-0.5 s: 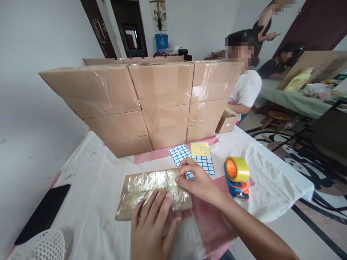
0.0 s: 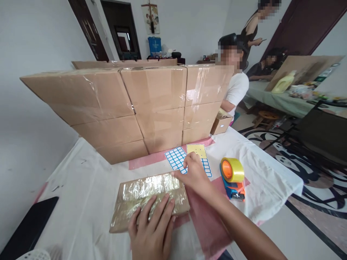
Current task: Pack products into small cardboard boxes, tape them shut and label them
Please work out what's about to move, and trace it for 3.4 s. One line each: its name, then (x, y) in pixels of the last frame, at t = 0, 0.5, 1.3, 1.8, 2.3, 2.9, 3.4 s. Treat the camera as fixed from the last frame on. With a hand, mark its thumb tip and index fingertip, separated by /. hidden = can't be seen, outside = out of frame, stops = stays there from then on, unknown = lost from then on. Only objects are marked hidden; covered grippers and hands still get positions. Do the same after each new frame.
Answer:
small taped cardboard box: (149, 201) (148, 205) (151, 205) (154, 199) (158, 192) stops
half-used yellow sheet of blue labels: (199, 158) (196, 161) (190, 167) (196, 162) (216, 149) (220, 154) (218, 156)
right hand: (173, 171)/(182, 168) (195, 167)/(204, 156) (197, 167)/(198, 156) (206, 153)/(206, 156) (211, 155)/(208, 161) (209, 161)/(208, 157) (208, 163)/(206, 160)

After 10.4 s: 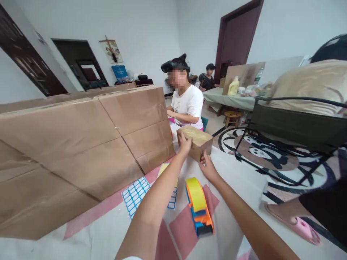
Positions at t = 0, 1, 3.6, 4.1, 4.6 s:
small taped cardboard box: (195, 142) (183, 140) stops
right hand: (199, 162)/(205, 148) outside outside outside/(40, 220) outside

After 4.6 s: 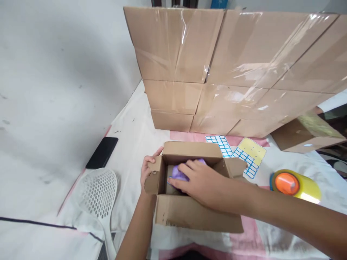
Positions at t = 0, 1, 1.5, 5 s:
small cardboard box with tabbed flaps: (194, 188) (207, 182) (205, 182) (218, 172)
purple tissue pack: (187, 172) (195, 171) (194, 176) (221, 173)
left hand: (153, 165)/(152, 165) (161, 168)/(159, 168) (165, 169)/(161, 169) (185, 188)/(186, 167)
right hand: (188, 185)/(172, 183) (197, 170)/(188, 149) (198, 182)/(180, 175) (264, 193)/(256, 179)

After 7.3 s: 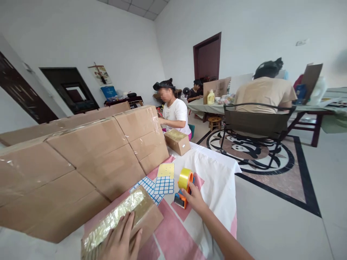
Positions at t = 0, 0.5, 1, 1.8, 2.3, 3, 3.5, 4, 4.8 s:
orange and blue tape dispenser with yellow roll: (184, 187) (182, 183) (180, 187) (181, 193) (184, 191) (186, 196) (184, 197) (182, 200) (181, 201)
small cardboard box with tabbed flaps: (124, 227) (125, 225) (126, 222) (126, 231) (130, 244) (126, 254) stops

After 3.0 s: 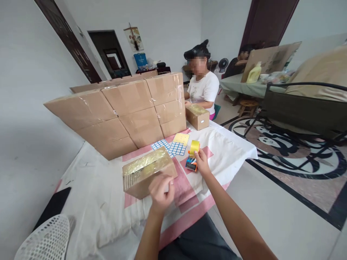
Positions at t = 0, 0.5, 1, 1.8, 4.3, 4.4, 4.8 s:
orange and blue tape dispenser with yellow roll: (193, 155) (193, 157) (192, 158) (191, 157) (191, 173) (189, 174) (189, 181)
left hand: (169, 180)/(173, 177) (195, 173)/(190, 161) (190, 167)/(189, 162) (190, 166)/(190, 167) unknown

